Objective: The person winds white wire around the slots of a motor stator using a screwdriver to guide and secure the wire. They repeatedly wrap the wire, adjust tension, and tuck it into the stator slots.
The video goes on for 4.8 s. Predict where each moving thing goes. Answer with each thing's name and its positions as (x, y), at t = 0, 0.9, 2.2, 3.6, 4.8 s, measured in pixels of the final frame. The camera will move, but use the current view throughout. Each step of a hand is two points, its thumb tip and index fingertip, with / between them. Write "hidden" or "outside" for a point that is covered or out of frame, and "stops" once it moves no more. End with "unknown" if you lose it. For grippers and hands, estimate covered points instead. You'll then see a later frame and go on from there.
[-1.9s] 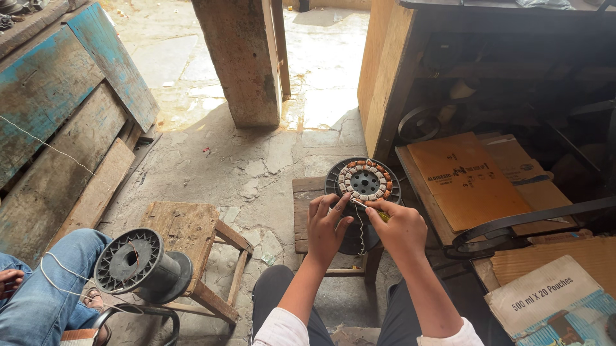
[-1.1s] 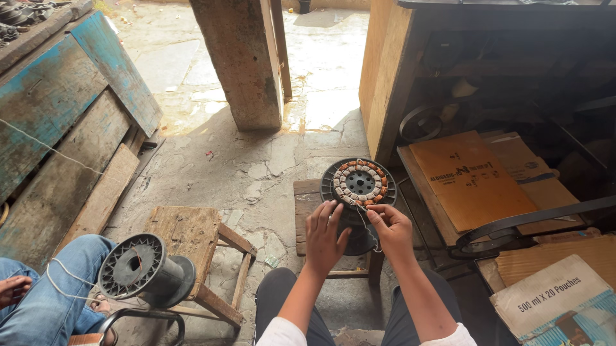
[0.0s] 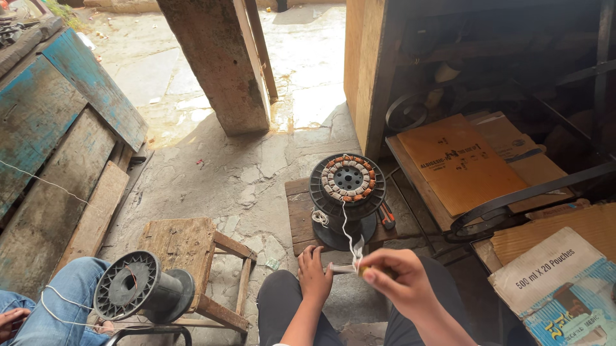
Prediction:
yellow-handled screwdriver: (361, 269) (371, 214) (367, 206) (369, 195) (379, 204)
right hand: (365, 274)/(359, 268) (365, 211)/(368, 205) (361, 205)/(365, 198) (364, 195)/(369, 193) (372, 204)/(372, 198)

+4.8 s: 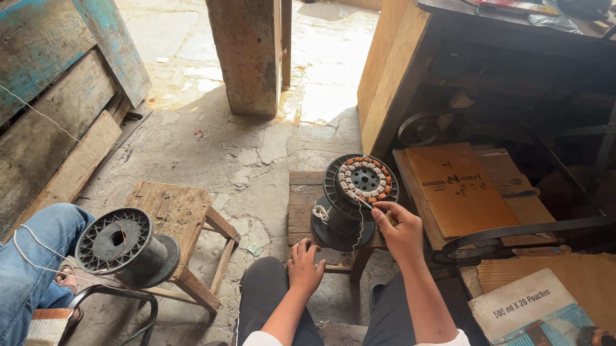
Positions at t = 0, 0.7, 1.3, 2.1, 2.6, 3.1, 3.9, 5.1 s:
yellow-handled screwdriver: (379, 211) (371, 196) (370, 192) (383, 206) (381, 208) (377, 210) (371, 217) hidden
white winding wire: (362, 224) (362, 224) (362, 224) (362, 224) (362, 224) (362, 224) (362, 224) (364, 268)
left hand: (328, 258)/(321, 243) (328, 258)/(321, 243) (328, 257)/(323, 244) outside outside outside (339, 278)/(335, 283) (355, 302)/(349, 301)
right hand: (373, 210)/(373, 204) (364, 198)/(371, 194) (366, 197)/(372, 192) (373, 205)/(377, 203) (372, 208)/(376, 204) (370, 208)/(373, 206) (367, 212)/(366, 211) outside

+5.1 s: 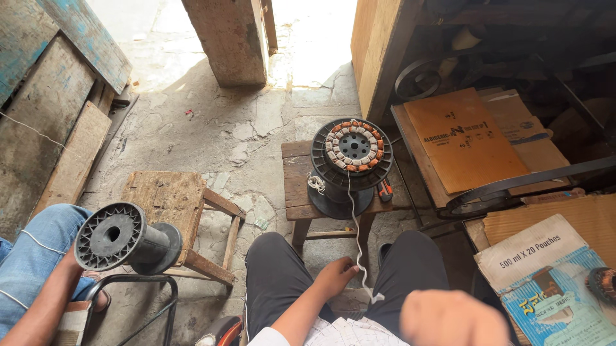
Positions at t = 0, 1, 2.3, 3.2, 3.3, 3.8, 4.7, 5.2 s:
yellow-handled screwdriver: hidden (373, 174) (368, 178) (396, 255) (401, 269) (371, 182) (365, 180) (368, 185)
white winding wire: (358, 240) (353, 194) (349, 195) (339, 224) (343, 207) (344, 193) stops
left hand: (362, 265)/(357, 264) (345, 167)/(344, 160) (347, 170)/(337, 161) stops
right hand: (451, 339)/(449, 334) (365, 171)/(369, 164) (363, 175)/(363, 171) outside/(411, 339) (403, 260)/(397, 247) (363, 178)/(367, 171) stops

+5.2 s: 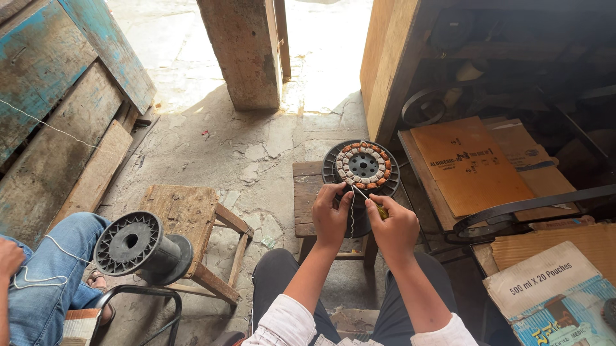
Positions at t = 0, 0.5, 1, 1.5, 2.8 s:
yellow-handled screwdriver: (375, 205) (375, 203) (368, 198) (350, 209) (354, 214)
white winding wire: (352, 213) (352, 212) (351, 211) (346, 205) (340, 192)
left hand: (353, 192)/(345, 184) (353, 193)/(345, 186) (347, 210)/(344, 193) (294, 315)/(295, 292) (297, 317)/(296, 297)
right hand: (368, 200)/(372, 196) (367, 199)/(372, 193) (364, 197)/(366, 195) (348, 206)/(347, 201) (346, 211)/(348, 204)

